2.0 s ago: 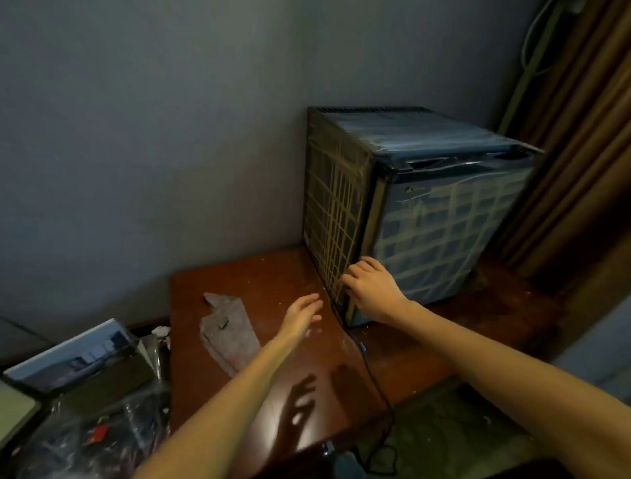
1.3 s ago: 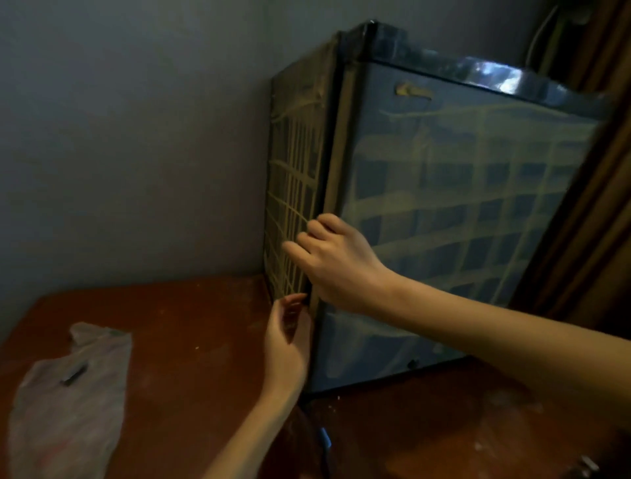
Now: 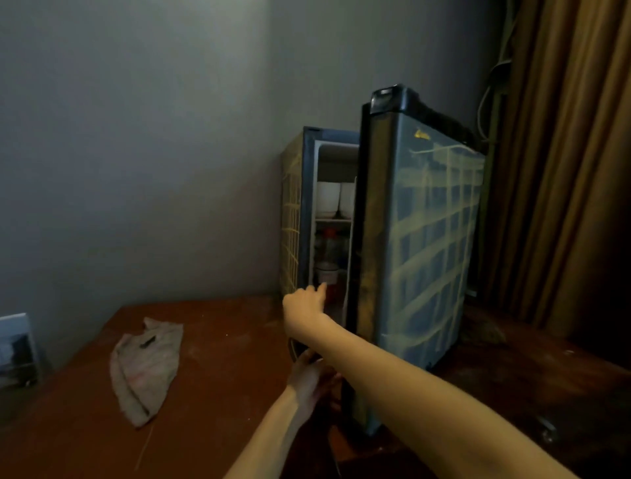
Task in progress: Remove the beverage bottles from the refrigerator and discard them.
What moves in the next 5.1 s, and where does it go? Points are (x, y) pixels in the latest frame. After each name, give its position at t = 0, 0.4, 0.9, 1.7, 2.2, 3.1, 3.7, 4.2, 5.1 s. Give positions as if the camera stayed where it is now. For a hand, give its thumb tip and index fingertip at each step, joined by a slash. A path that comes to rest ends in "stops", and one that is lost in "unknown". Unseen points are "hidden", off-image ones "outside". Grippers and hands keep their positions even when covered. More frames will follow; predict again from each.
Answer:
mini fridge door: (424, 252) (454, 257) (523, 281) (549, 275) (549, 275) (549, 275) (549, 275) (549, 275) hidden
yellow and red labeled tea bottle: hidden (344, 364) (360, 350) (361, 352) (349, 334) (333, 323) (342, 340) (337, 336) (181, 349)
green-label bottle with white cap: hidden (388, 270) (388, 270) (388, 270) (388, 270) (384, 268) (394, 277) (390, 282) (271, 315)
left hand: (329, 365)/(328, 353) (348, 382)/(348, 361) (353, 374)/(345, 345) (357, 358)/(352, 355) (371, 351)/(356, 354) (364, 305)/(339, 288) (375, 326)/(345, 308) (370, 352)/(343, 336) (226, 403)/(171, 382)
right hand: (292, 317)/(298, 302) (341, 328)/(340, 308) (401, 349)/(395, 325) (408, 370)/(389, 328) (376, 359)/(367, 318) (370, 256)/(395, 243) (381, 275)/(405, 261) (368, 313)/(391, 299) (252, 381)/(268, 338)

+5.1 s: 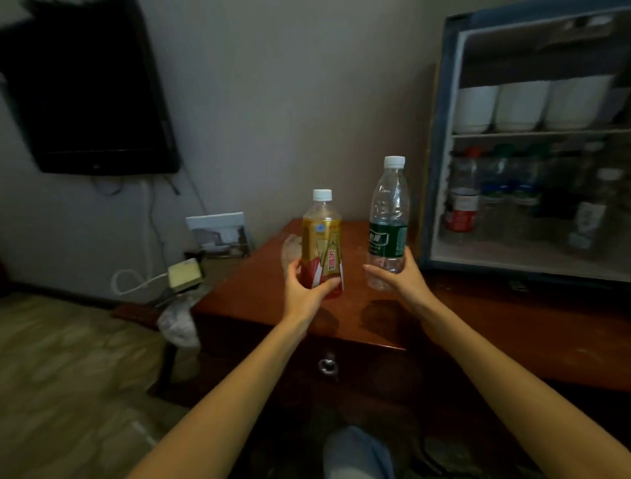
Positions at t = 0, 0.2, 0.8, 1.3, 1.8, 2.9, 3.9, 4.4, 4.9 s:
yellow and red labeled tea bottle: (321, 247) (240, 254) (77, 341) (82, 425) (129, 455) outside outside hidden hidden
green-label bottle with white cap: (388, 227) (311, 231) (135, 310) (137, 389) (172, 432) outside outside hidden hidden
left hand: (339, 280)/(307, 259) (257, 286)/(224, 277) (76, 368)/(47, 377) (85, 422)/(51, 449) (114, 430)/(81, 441) (147, 436)/(119, 435) (130, 374)/(126, 355) (282, 291)/(278, 271) (455, 260)/(440, 234)
right hand: (362, 272)/(383, 246) (295, 279)/(311, 251) (142, 348)/(169, 315) (128, 389)/(155, 365) (144, 418)/(158, 385) (168, 416)/(167, 403) (163, 351)/(151, 340) (313, 266)/(305, 253) (485, 236)/(491, 223)

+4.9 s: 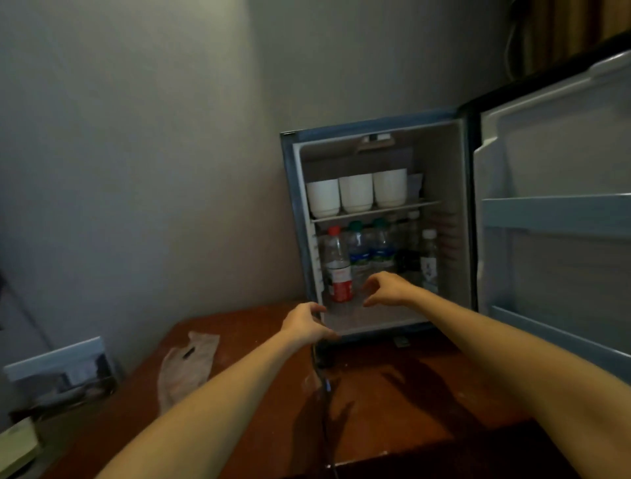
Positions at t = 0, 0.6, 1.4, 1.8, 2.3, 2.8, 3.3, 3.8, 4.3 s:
red-label bottle with red cap: (338, 272) (337, 272) (336, 303) (307, 308) (297, 318) (294, 318) (292, 312) (289, 317) (217, 316)
blue-label bottle with teal cap: (359, 259) (359, 259) (359, 259) (359, 259) (346, 253) (337, 262) (349, 270) (348, 276) (265, 301)
left hand: (341, 337)/(324, 312) (318, 320)/(307, 294) (357, 325)/(329, 294) (313, 334)/(300, 303) (301, 342)/(291, 308) (302, 341)/(288, 311) (315, 329)/(287, 311) (314, 347)/(284, 327) (241, 338)/(207, 324)
right hand: (360, 305)/(363, 290) (320, 237)/(342, 228) (336, 250)/(334, 257) (359, 250)/(359, 248) (333, 242)/(358, 218) (321, 260)/(340, 247) (335, 296)/(349, 286) (331, 314)/(352, 300) (259, 346)/(276, 319)

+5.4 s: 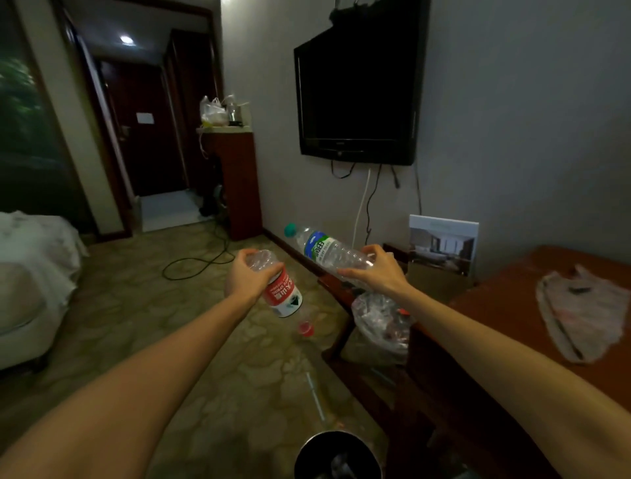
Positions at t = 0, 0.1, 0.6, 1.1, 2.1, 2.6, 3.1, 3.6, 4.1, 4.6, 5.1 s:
red-label bottle with red cap: (281, 290) (277, 296) (294, 351) (306, 374) outside stops
blue-label bottle with teal cap: (325, 252) (327, 273) (355, 368) (332, 476) hidden hidden hidden hidden hidden hidden hidden
left hand: (282, 263)/(258, 251) (278, 268)/(254, 255) (311, 320)/(293, 298) (320, 348)/(303, 324) (335, 371)/(326, 342) (345, 357)/(340, 326) (440, 315)/(438, 292) outside outside outside outside
right hand: (338, 271)/(361, 251) (338, 272)/(360, 251) (336, 338)/(349, 309) (342, 366)/(347, 341) (348, 357)/(352, 343) (361, 339)/(360, 329) (504, 313)/(493, 304) outside unknown

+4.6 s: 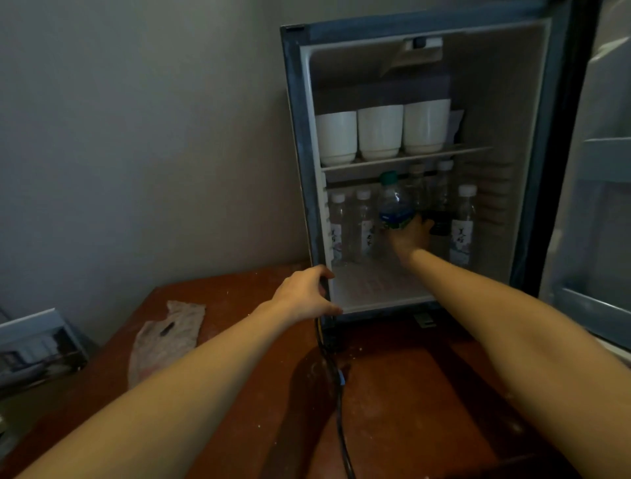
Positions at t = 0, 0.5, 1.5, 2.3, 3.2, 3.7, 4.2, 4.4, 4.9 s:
blue-label bottle with teal cap: (397, 217) (398, 237) (380, 252) (349, 260) (107, 344) outside outside outside outside
small white-label bottle with white cap: (462, 228) (462, 228) (454, 229) (405, 229) (267, 315) outside outside outside hidden
left hand: (345, 309)/(333, 273) (382, 308)/(362, 234) (375, 274)/(356, 232) (347, 263)/(328, 232) (83, 289)/(57, 244) outside outside outside outside
right hand: (381, 226)/(416, 212) (380, 236)/(381, 241) (430, 246)/(468, 235) (398, 262)/(422, 233) (221, 272)/(224, 233) outside outside outside outside

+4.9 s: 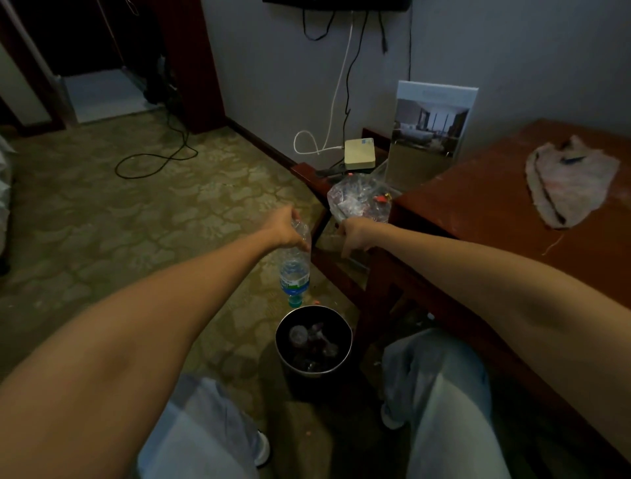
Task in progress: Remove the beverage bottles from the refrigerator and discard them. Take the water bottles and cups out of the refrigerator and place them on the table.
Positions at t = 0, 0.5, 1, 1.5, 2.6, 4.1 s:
blue-label bottle with teal cap: (295, 267) (313, 274) (335, 343) (335, 343) (335, 343) hidden
left hand: (311, 247)/(297, 220) (326, 256)/(309, 232) (320, 254)/(310, 225) (326, 249)/(320, 220) (491, 242)/(485, 197) outside
right hand: (341, 256)/(343, 236) (338, 258)/(338, 238) (342, 252)/(341, 240) (347, 244)/(342, 232) (559, 224)/(551, 210) unknown

